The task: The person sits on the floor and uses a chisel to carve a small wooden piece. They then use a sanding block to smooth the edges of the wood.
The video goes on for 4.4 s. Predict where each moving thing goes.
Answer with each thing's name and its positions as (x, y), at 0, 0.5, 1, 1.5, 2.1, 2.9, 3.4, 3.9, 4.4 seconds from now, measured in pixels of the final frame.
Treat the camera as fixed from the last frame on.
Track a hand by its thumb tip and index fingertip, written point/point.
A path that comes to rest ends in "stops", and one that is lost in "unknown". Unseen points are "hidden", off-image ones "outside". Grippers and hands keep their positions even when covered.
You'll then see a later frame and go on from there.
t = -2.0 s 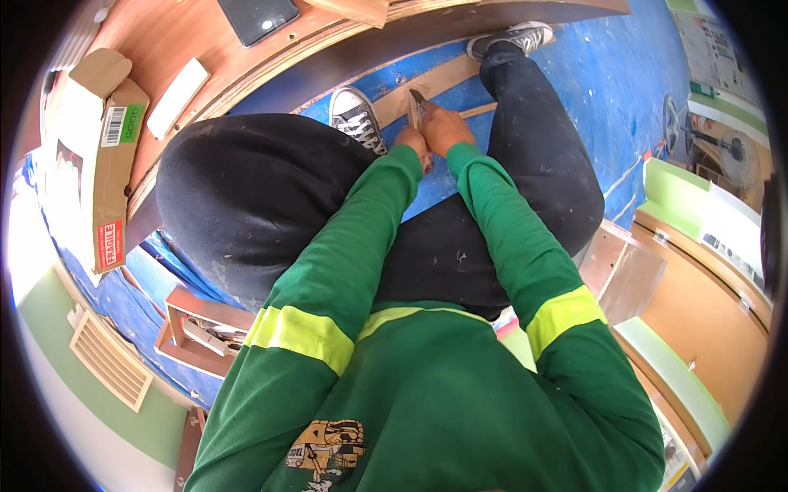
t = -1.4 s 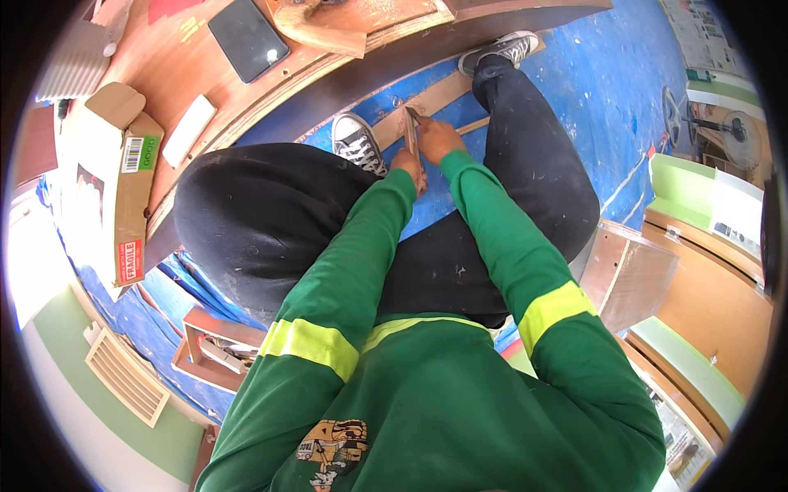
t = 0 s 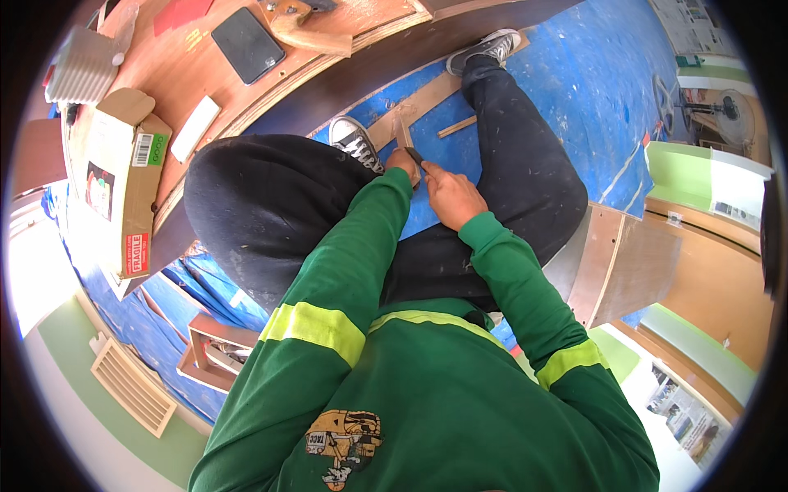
carving knife with a dark blade: (420, 162) (416, 156) (414, 148) (415, 148) (412, 155) (408, 146) (410, 144) (409, 138) (410, 132)
right hand: (429, 174)/(426, 163) (426, 174)/(425, 161) (425, 168)/(423, 157) (425, 166)/(423, 151) (421, 174)/(419, 162) (416, 163)/(415, 154) (415, 154)/(415, 145) stops

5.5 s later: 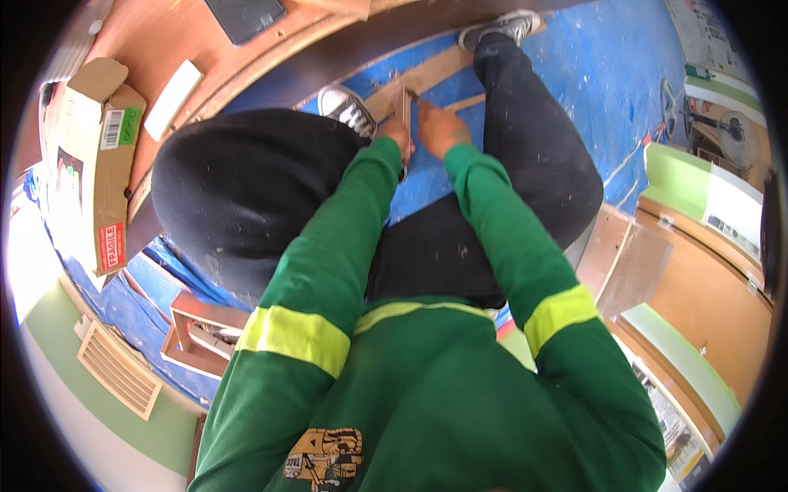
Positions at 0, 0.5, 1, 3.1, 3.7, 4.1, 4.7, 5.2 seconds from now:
short flat wooden strip: (404, 117) (402, 110) (404, 110) (438, 99) (436, 114) (429, 114) (395, 107) (397, 115)
carving knife with a dark blade: (415, 98) (412, 88) (413, 87) (476, 119) (473, 97) (465, 95) (419, 86) (424, 143)
left hand: (395, 116)/(407, 131) (389, 123)/(403, 130) (390, 119)/(404, 133) (434, 118)/(428, 123) (428, 99)/(430, 89) (423, 106)/(423, 93) (387, 110)/(400, 117) (393, 129)/(402, 130)
right hand: (421, 113)/(419, 104) (417, 108)/(417, 100) (417, 106)/(415, 95) (473, 106)/(462, 118) (472, 103)/(453, 108) (458, 102)/(446, 109) (427, 101)/(433, 88) (438, 161)/(433, 148)

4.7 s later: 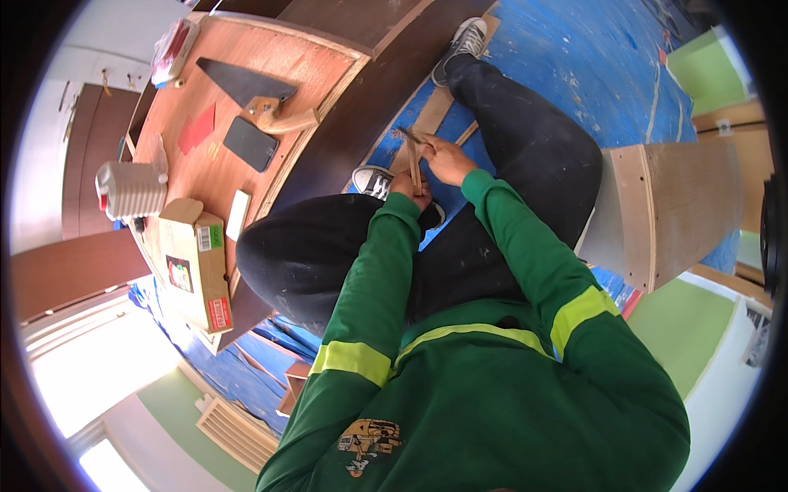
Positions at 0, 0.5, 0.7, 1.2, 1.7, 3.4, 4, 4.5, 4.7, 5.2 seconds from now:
short flat wooden strip: (414, 164) (421, 169) (421, 171) (423, 170) (424, 170) (431, 173) (427, 170) (431, 168) stops
carving knife with a dark blade: (414, 139) (434, 182) (433, 193) (429, 184) (420, 172) (428, 183) (421, 171) (427, 173) (421, 167) (419, 161)
left hand: (409, 169)/(421, 170) (425, 182)/(430, 179) (425, 189)/(429, 186) (425, 183)/(430, 181) (431, 181)/(438, 179) (440, 186)/(445, 189) (450, 192)/(447, 195) (448, 182)/(453, 187) (451, 187)/(453, 193) (452, 182)/(456, 185)
right hand: (423, 148)/(428, 135) (449, 191)/(446, 182) (450, 203)/(446, 193) (446, 199)/(441, 186) (436, 187)/(433, 177) (437, 190)/(436, 181) (431, 180)/(430, 171) (436, 183)/(435, 173) (433, 181)/(432, 171) (433, 172)/(433, 165)

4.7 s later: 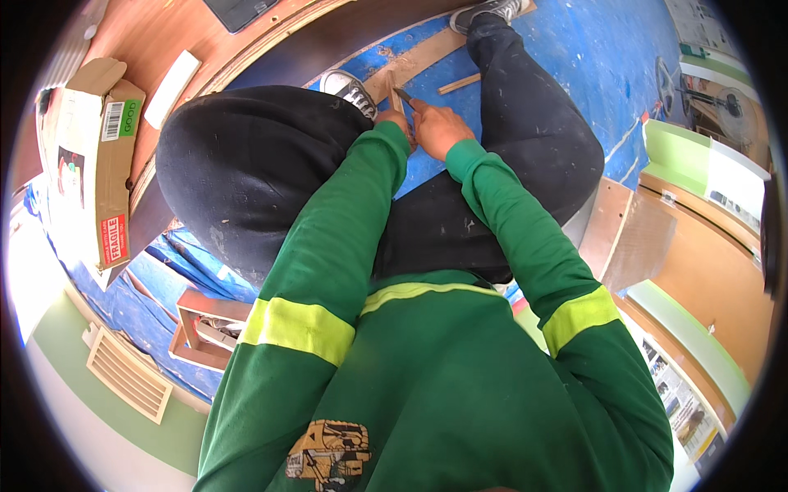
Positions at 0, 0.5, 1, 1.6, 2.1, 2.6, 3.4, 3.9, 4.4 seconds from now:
carving knife with a dark blade: (408, 98) (405, 91) (405, 91) (403, 86) (403, 84) (404, 82) (403, 89) stops
left hand: (408, 127)/(407, 134) (408, 121)/(410, 126) (404, 125)/(407, 130) (396, 120)/(403, 119) (397, 114)/(404, 117) (387, 102)/(406, 118) stops
right hand: (417, 119)/(415, 108) (418, 109)/(415, 101) (418, 106)/(414, 99) (415, 103)/(413, 94) (412, 98)/(409, 94) (412, 93)/(413, 87) (412, 101)/(408, 92) stops

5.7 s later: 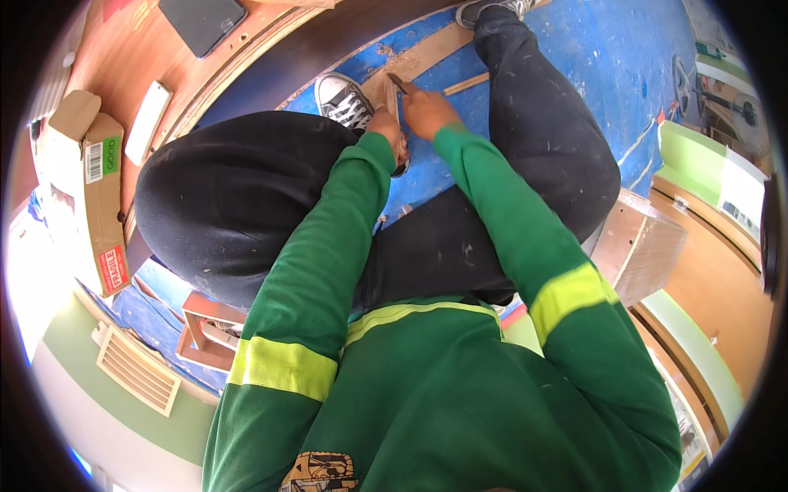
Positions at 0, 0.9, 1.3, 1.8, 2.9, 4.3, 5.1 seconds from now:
short flat wooden strip: (392, 105) (394, 105) (391, 103) (392, 101) (456, 44) (454, 77) (391, 99)
carving knife with a dark blade: (400, 84) (398, 81) (394, 80) (395, 77) (513, 64) (523, 59) (440, 85)
left hand: (379, 104)/(399, 125) (382, 102)/(400, 124) (380, 105)/(397, 127) (381, 104)/(399, 128) (454, 77)/(455, 70) (420, 98)/(420, 73) (377, 94)/(396, 106)
right hand: (407, 98)/(405, 91) (402, 97)/(401, 89) (401, 95)/(401, 84) (400, 93)/(399, 81) (513, 72)/(489, 72) (517, 71)/(500, 58) (446, 99)/(449, 83)

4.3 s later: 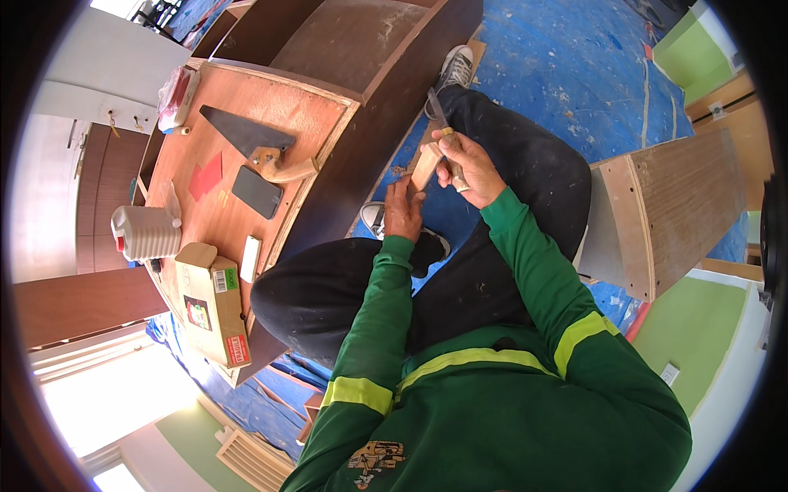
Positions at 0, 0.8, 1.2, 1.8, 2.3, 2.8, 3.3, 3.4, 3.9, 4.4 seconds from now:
short flat wooden strip: (424, 169) (414, 203) (419, 211) (423, 212) (421, 209) (417, 210) (419, 210) (421, 213) stops
carving knife with a dark blade: (445, 127) (433, 176) (430, 223) (425, 218) (425, 218) (423, 220) (419, 212) (420, 207) (418, 202) (415, 200)
left hand: (420, 194)/(410, 177) (404, 205)/(420, 207) (412, 215)/(423, 216) stops
right hand: (443, 139)/(435, 137) (438, 184)/(441, 171) (442, 230)/(439, 220) (434, 226)/(433, 215) (432, 225)/(432, 215) (433, 226)/(430, 214) (425, 216)/(425, 208) (431, 220)/(433, 214) (427, 211)/(426, 204) (422, 207)/(421, 199)

